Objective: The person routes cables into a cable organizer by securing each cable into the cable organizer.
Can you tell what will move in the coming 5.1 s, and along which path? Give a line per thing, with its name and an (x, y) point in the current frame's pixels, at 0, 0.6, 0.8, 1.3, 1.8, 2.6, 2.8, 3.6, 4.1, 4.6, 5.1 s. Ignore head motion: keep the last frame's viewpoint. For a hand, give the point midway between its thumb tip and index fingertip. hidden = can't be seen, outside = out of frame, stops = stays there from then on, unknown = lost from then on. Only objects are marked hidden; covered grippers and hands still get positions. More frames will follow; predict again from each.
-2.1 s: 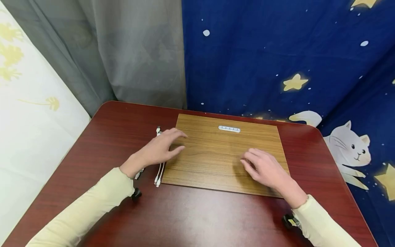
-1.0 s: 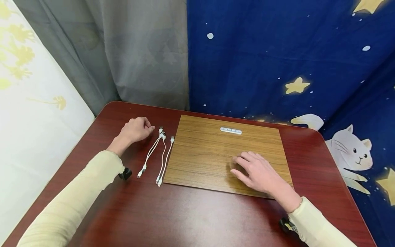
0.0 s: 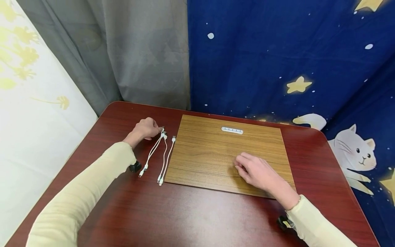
short white USB cable: (154, 148) (154, 148) (154, 148) (154, 148) (154, 148) (151, 138) (152, 137) (157, 127) (159, 125) (165, 124) (167, 125)
left hand: (155, 131) (157, 132) (157, 132) (158, 131) (156, 130) (153, 118) (153, 117) (157, 109) (159, 108) (163, 107) (166, 109)
right hand: (235, 169) (231, 168) (231, 168) (230, 167) (224, 164) (216, 159) (215, 159) (208, 154) (201, 148) (193, 147) (191, 149)

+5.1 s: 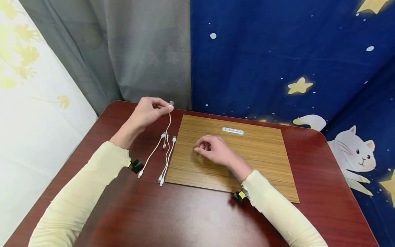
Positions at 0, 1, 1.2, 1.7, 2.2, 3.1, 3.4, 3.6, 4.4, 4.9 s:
short white USB cable: (169, 125) (175, 123) (176, 123) (182, 122) (184, 124) (187, 126) (190, 128) (192, 129) (198, 132) (205, 135)
left hand: (168, 109) (173, 106) (174, 106) (180, 106) (182, 103) (184, 102) (187, 103) (189, 104) (197, 108) (205, 112)
right hand: (192, 149) (173, 145) (170, 145) (170, 147) (173, 151) (181, 154) (186, 157) (189, 158) (193, 162) (199, 165)

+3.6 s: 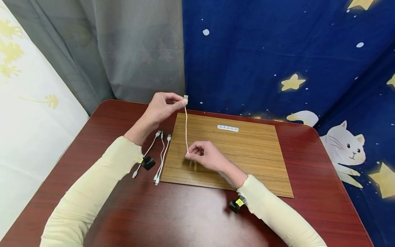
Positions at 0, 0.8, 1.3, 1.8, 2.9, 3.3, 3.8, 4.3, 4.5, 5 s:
short white USB cable: (186, 127) (193, 130) (200, 133) (206, 136) (213, 138) (216, 137) (216, 137) stops
left hand: (183, 102) (191, 106) (199, 110) (206, 113) (213, 115) (215, 114) (216, 115) stops
right hand: (184, 157) (188, 160) (194, 163) (199, 166) (206, 168) (208, 166) (210, 166) (211, 165) stops

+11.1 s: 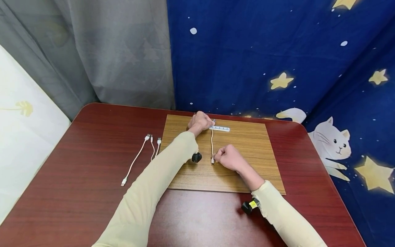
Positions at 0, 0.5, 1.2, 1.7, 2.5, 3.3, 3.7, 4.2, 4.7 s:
short white USB cable: (135, 159) (135, 159) (135, 159) (135, 159) (135, 159) (135, 159) (135, 159) (135, 159) (122, 166)
left hand: (208, 124) (209, 124) (200, 119) (196, 123) (178, 125) (156, 126) (143, 131) (136, 137) (140, 138)
right hand: (212, 160) (211, 161) (209, 157) (209, 155) (205, 155) (202, 159) (202, 159) (204, 159) (202, 162)

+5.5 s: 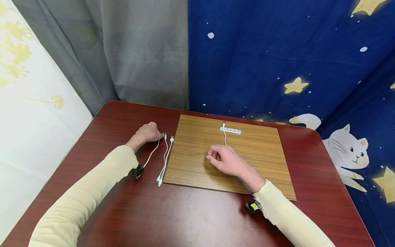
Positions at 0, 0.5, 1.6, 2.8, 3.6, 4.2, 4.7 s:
short white USB cable: (150, 156) (148, 153) (151, 134) (150, 130) (176, 126) stops
left hand: (155, 137) (153, 132) (156, 115) (164, 111) (175, 107) stops
right hand: (205, 159) (202, 156) (195, 156) (191, 153) (186, 147) (175, 143) (175, 147)

